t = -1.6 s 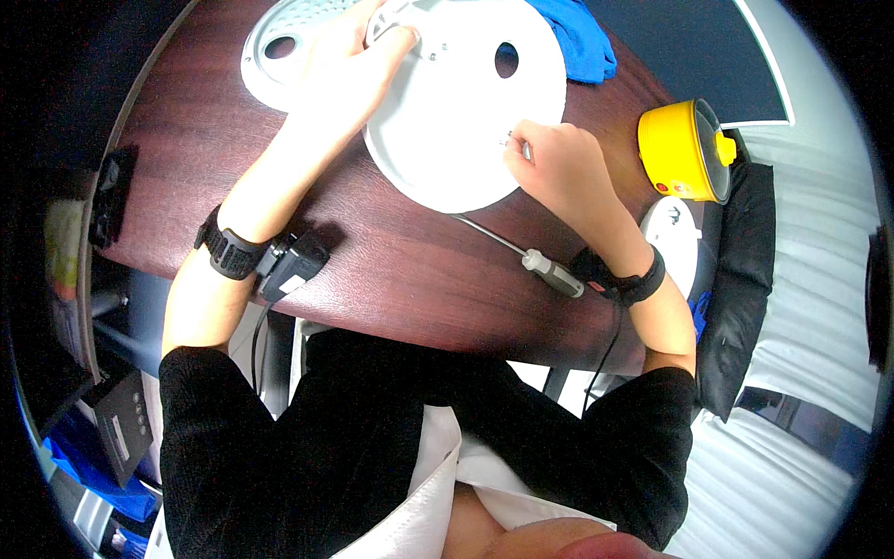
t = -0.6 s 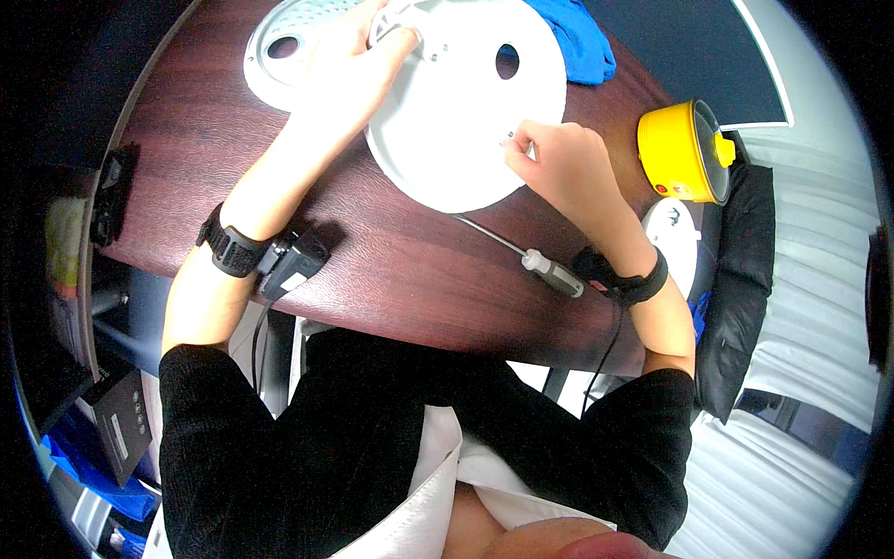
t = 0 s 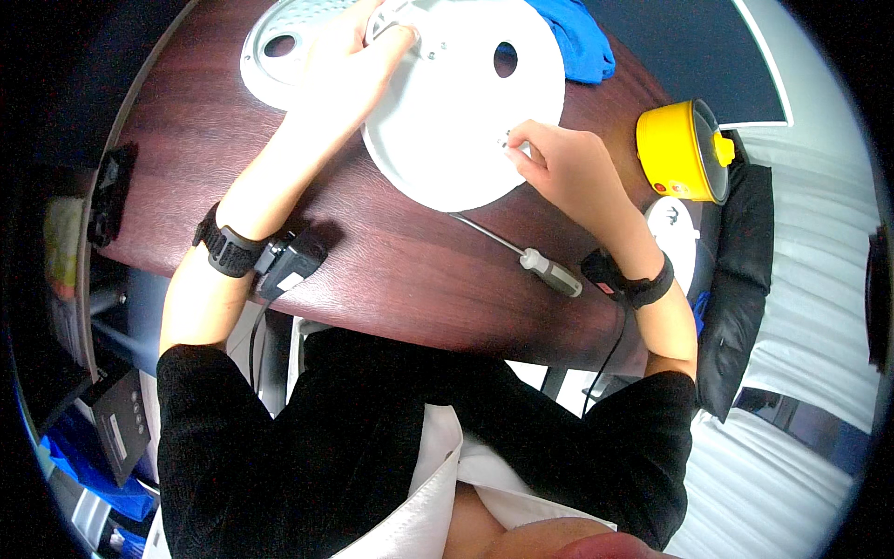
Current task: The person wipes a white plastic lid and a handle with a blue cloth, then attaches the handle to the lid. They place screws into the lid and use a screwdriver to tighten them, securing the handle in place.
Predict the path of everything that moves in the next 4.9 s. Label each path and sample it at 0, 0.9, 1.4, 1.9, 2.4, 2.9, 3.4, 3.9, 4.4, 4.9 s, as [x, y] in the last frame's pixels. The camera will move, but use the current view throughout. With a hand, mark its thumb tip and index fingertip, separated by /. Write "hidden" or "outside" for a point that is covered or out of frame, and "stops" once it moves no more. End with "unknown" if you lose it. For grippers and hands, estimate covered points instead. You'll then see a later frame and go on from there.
right hand: [517, 150]/[523, 145] [509, 147]/[518, 145] [509, 147]/[518, 143] [507, 147]/[517, 137] [503, 152]/[514, 140] [497, 142]/[516, 142] [504, 146]/[518, 147] [509, 143]/[520, 136] [500, 138]/[516, 149] [499, 148]/[521, 149]

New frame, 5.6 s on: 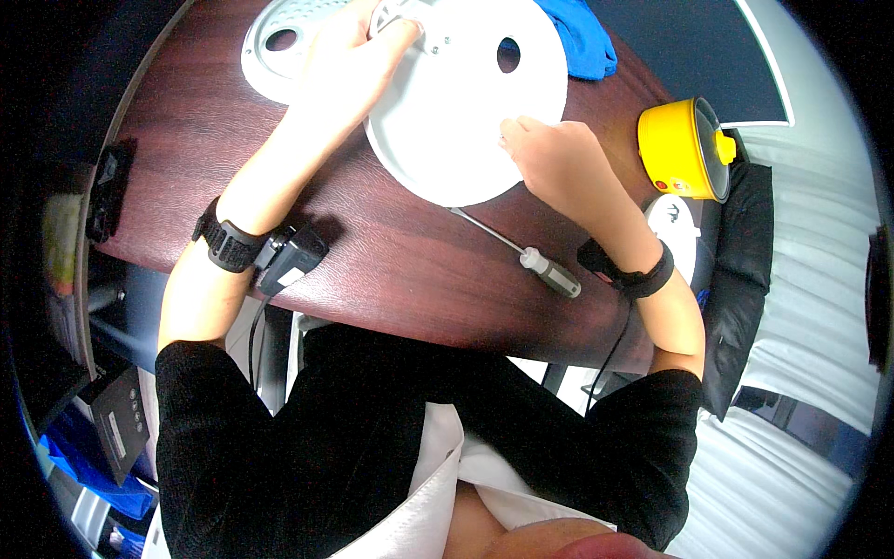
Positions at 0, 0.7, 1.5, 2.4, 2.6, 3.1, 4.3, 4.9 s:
gray-handled screwdriver: [525, 254] [525, 254] [525, 254] [566, 175] [548, 121] [555, 74] [554, 94] [526, 139]
left hand: [408, 28]/outside [405, 28]/outside [393, 22]/[397, 1] [389, 31]/[401, 2] [394, 30]/[403, 2] [399, 27]/[415, 5] [406, 35]/[415, 1] [400, 40]/outside
right hand: [502, 146]/[520, 143] [508, 145]/[523, 142] [534, 214]/[554, 196] [570, 208]/[572, 197] [561, 143]/[571, 133] [591, 105]/[598, 69] [563, 119]/[585, 98] [552, 125]/[533, 190]

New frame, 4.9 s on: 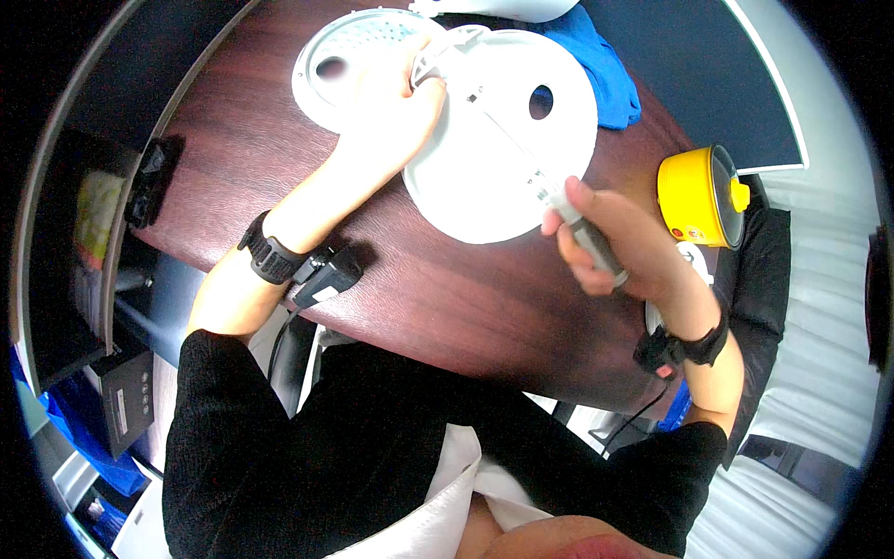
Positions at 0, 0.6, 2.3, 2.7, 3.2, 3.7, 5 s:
round white plastic lid: [499, 134] [500, 139] [496, 137] [496, 137] [496, 137] [488, 133] [503, 111]
gray-handled screwdriver: [549, 187] [566, 172] [587, 169] [572, 161] [575, 156] [524, 192] [528, 184]
left hand: [443, 84]/[442, 43] [455, 87]/[451, 42] [455, 84]/[460, 47] [454, 84]/[460, 44] [458, 83]/[464, 48] [442, 79]/[433, 34] [442, 70]/[442, 32]
right hand: [573, 175]/[553, 234] [570, 195]/[611, 219] [592, 208]/[617, 189] [586, 197]/[600, 170] [592, 194]/[607, 165] [516, 228]/[523, 241] [534, 201]/[518, 228]

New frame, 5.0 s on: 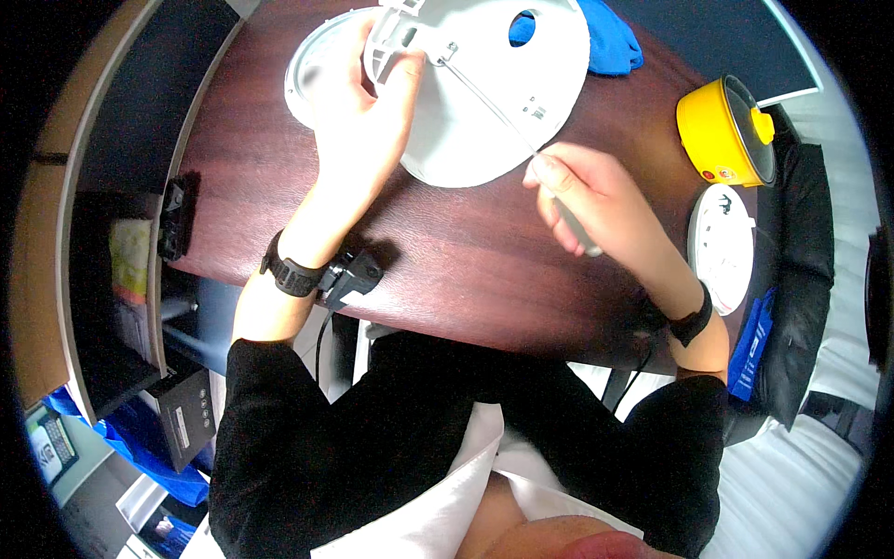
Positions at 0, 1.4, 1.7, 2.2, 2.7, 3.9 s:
round white plastic lid: [483, 78] [481, 78] [490, 78] [492, 82] [501, 80] [505, 102]
gray-handled screwdriver: [528, 145] [523, 130] [560, 89] [524, 139] [544, 135] [566, 135]
left hand: [410, 54]/[400, 19] [415, 50]/[405, 20] [417, 48]/[407, 18] [425, 57]/[408, 23] [443, 69]/[421, 19] [457, 81]/[428, 34]
right hand: [537, 161]/[529, 193] [530, 160]/[556, 170] [579, 123]/[625, 107] [543, 164]/[560, 205] [556, 164]/[576, 172] [603, 178]/[598, 138]

